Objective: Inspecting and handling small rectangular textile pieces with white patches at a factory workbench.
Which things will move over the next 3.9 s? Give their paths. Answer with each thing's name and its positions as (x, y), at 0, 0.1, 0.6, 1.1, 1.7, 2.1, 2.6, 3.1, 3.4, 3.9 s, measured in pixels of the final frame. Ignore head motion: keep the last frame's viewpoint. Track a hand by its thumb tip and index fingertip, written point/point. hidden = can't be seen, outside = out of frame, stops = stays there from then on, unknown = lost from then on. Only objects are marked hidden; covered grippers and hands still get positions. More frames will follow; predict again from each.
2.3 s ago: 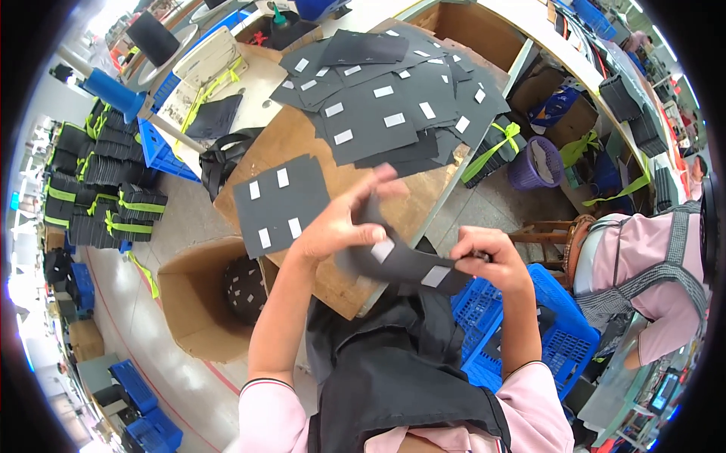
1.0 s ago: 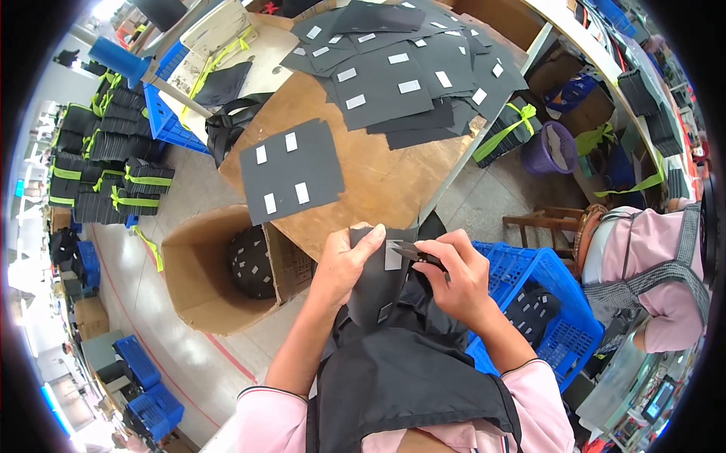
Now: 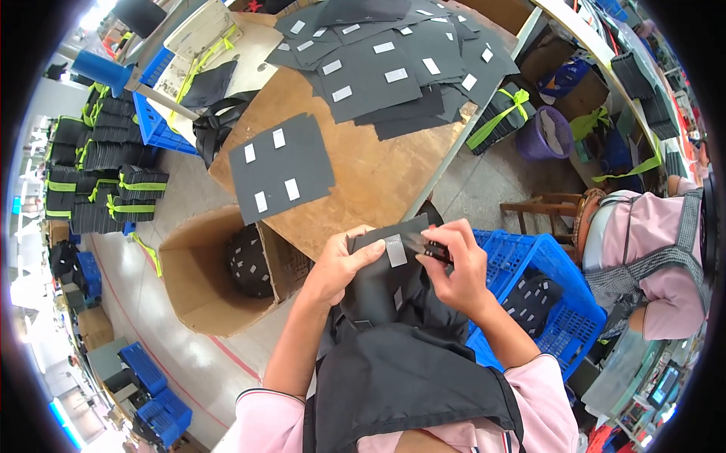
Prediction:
black thread snips with orange cord: (431, 248) (424, 252) (423, 246) (442, 243) (428, 222) (403, 243) (444, 232) (413, 250) (406, 244) (434, 99)
dark fabric panel with white patches: (383, 275) (386, 276) (384, 275) (362, 219) (395, 262) (378, 266) (401, 274) (396, 276) (393, 271) (274, 151)
left hand: (385, 243)/(386, 243) (387, 246)/(389, 242) (385, 253)/(391, 246) (325, 210)/(326, 196) (395, 245)/(390, 229) (385, 248)/(381, 240) (379, 238)/(383, 226) (381, 239)/(380, 238) (375, 236)/(379, 239) (247, 163)/(203, 149)
right hand: (420, 253)/(428, 232) (425, 260)/(429, 240) (429, 256)/(425, 236) (424, 244)/(419, 238) (404, 230)/(407, 215) (410, 256)/(412, 238) (420, 236)/(432, 240) (415, 259)/(420, 242) (409, 253)/(412, 239) (421, 100)/(432, 89)

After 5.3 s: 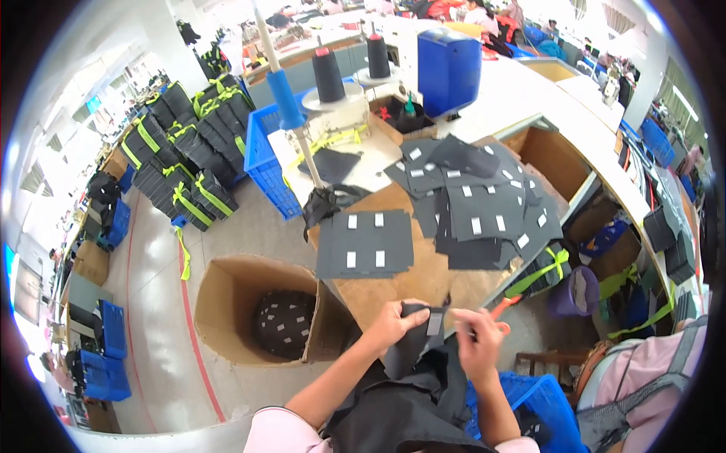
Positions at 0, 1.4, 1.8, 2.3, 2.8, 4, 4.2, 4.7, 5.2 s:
black thread snips with orange cord: (468, 328) (442, 342) (444, 343) (458, 336) (445, 348) (473, 334) (469, 330) (459, 350) (445, 349)
dark fabric panel with white patches: (413, 337) (404, 359) (405, 358) (418, 363) (416, 362) (422, 312) (428, 323) (419, 353) (418, 353)
left hand: (429, 312)/(430, 310) (418, 328)/(418, 331) (421, 329)/(422, 333) (423, 323)/(426, 321) (424, 335)/(425, 333) (387, 308)/(376, 284) (411, 320)/(383, 258) (430, 336)/(428, 335) (429, 346)/(429, 341)
right hand: (456, 320)/(458, 311) (444, 353)/(447, 339) (447, 349)/(451, 337) (438, 346)/(447, 338) (447, 357)/(452, 344) (454, 335)/(461, 342) (453, 333)/(468, 335) (449, 354)/(465, 336) (444, 357)/(451, 344)

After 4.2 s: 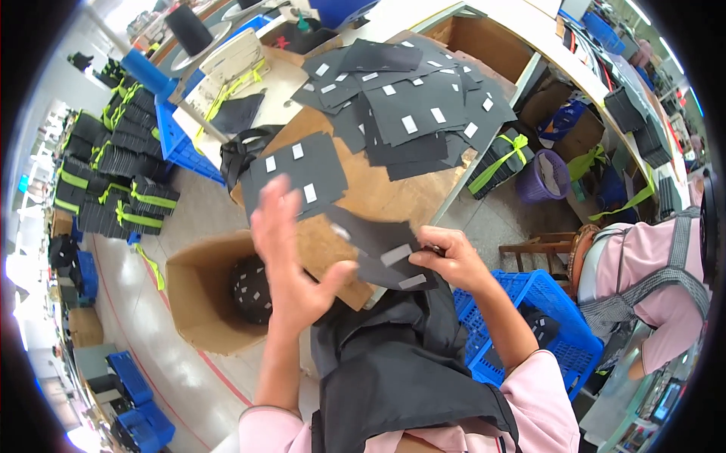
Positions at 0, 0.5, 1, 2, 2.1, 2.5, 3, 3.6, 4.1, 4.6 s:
black thread snips with orange cord: (431, 249) (425, 277) (409, 279) (417, 260) (424, 271) (417, 275) (424, 275) (429, 133) (428, 165) (410, 273)
dark fabric panel with white patches: (381, 251) (381, 290) (380, 291) (376, 302) (373, 300) (372, 301) (372, 298) (303, 175) (295, 174) (295, 174)
dark fabric panel with white patches: (415, 105) (415, 105) (415, 105) (415, 105) (415, 105) (415, 105) (415, 105) (415, 105) (412, 130) (390, 234)
left hand: (351, 260)/(289, 198) (385, 268)/(385, 266) (388, 281)/(388, 273) (380, 270)/(384, 266) (372, 262)/(378, 265) (373, 261)/(378, 268) (375, 258)/(378, 268) (280, 181)/(243, 154) (321, 186)/(307, 172) (372, 216)/(369, 212)
right hand: (412, 256)/(431, 255) (415, 284)/(426, 259) (412, 288)/(413, 272) (402, 274)/(412, 264) (411, 277)/(421, 258) (411, 285)/(415, 266) (418, 281)/(420, 265) (427, 139)/(432, 116) (428, 165)/(427, 162) (406, 271)/(401, 265)

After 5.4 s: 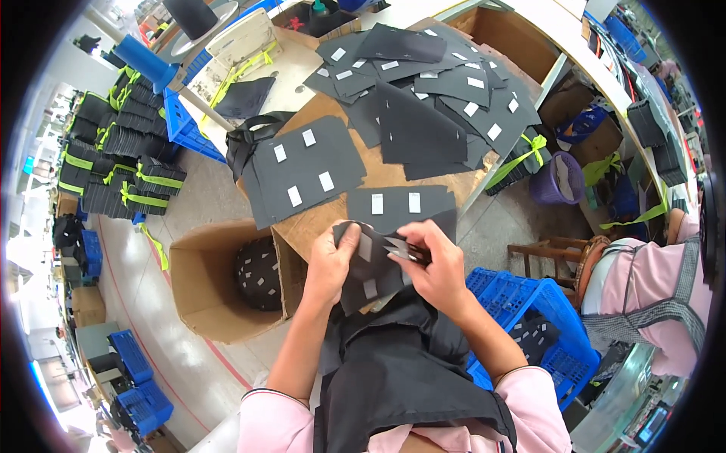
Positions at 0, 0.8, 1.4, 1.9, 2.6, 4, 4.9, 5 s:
black thread snips with orange cord: (411, 250) (416, 274) (417, 279) (451, 274) (422, 277) (433, 277) (428, 283) (425, 278)
dark fabric panel with white patches: (370, 266) (388, 294) (383, 296) (394, 300) (394, 303) (364, 253) (388, 305) (388, 304)
left hand: (356, 226)/(364, 230) (386, 272)/(393, 246) (388, 275)/(395, 246) (385, 270)/(398, 259) (398, 280)/(398, 273) (334, 249)/(330, 227) (406, 283)/(400, 257) (405, 286)/(400, 259)
right hand: (397, 257)/(405, 236) (422, 283)/(425, 270) (428, 288)/(426, 277) (439, 286)/(445, 273) (426, 287)/(427, 270) (415, 284)/(417, 288) (426, 289)/(431, 268) (423, 287)/(425, 267)

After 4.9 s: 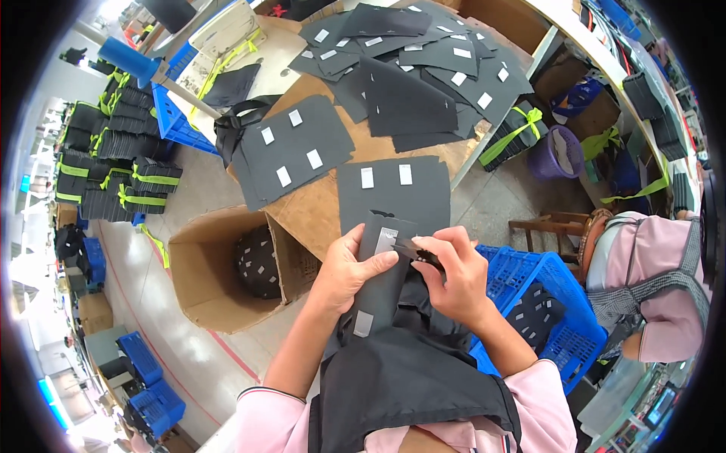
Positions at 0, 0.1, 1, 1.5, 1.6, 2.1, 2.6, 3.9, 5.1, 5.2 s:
black thread snips with orange cord: (421, 254) (418, 249) (428, 251) (447, 250) (431, 247) (418, 256) (455, 197) (441, 258) (351, 178) (338, 171)
dark fabric panel with white patches: (380, 277) (380, 277) (381, 279) (393, 278) (390, 280) (384, 274) (287, 178) (282, 161) stops
dark fabric panel with white patches: (392, 200) (392, 200) (392, 200) (392, 200) (392, 200) (392, 200) (392, 200) (383, 280) (342, 247) (342, 247)
left hand: (397, 254)/(392, 229) (397, 256)/(392, 230) (399, 259)/(394, 233) (385, 244)/(383, 226) (390, 255)/(392, 232) (387, 246)/(381, 233) (263, 153)/(252, 142) (387, 258)/(392, 242) (333, 219)/(326, 214) (331, 217)/(324, 212)
right hand: (420, 260)/(423, 237) (417, 259)/(417, 236) (418, 258)/(422, 239) (421, 263)/(431, 253) (412, 261)/(421, 250) (419, 267)/(422, 248) (436, 204)/(451, 177) (429, 264)/(437, 243) (357, 185)/(350, 171) (346, 175)/(336, 162)

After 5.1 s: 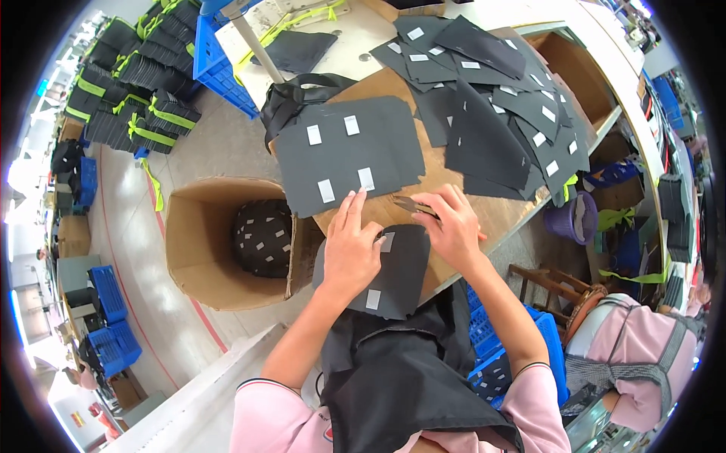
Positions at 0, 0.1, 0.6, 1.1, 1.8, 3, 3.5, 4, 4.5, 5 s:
black thread snips with orange cord: (417, 206) (403, 192) (387, 191) (384, 192) (445, 265) (440, 316) (442, 315) (468, 290) (439, 311) (447, 309)
dark fabric panel with white patches: (380, 270) (380, 270) (380, 270) (380, 270) (404, 296) (390, 324) (391, 326) (402, 310) (391, 314) (400, 262)
right hand: (420, 215)/(420, 200) (409, 198)/(405, 183) (401, 198)/(395, 183) (398, 199)/(392, 185) (432, 265)/(435, 248) (440, 323)/(449, 310) (441, 320)/(451, 309) (445, 296)/(458, 283) (434, 315)/(443, 303) (434, 304)/(413, 302)

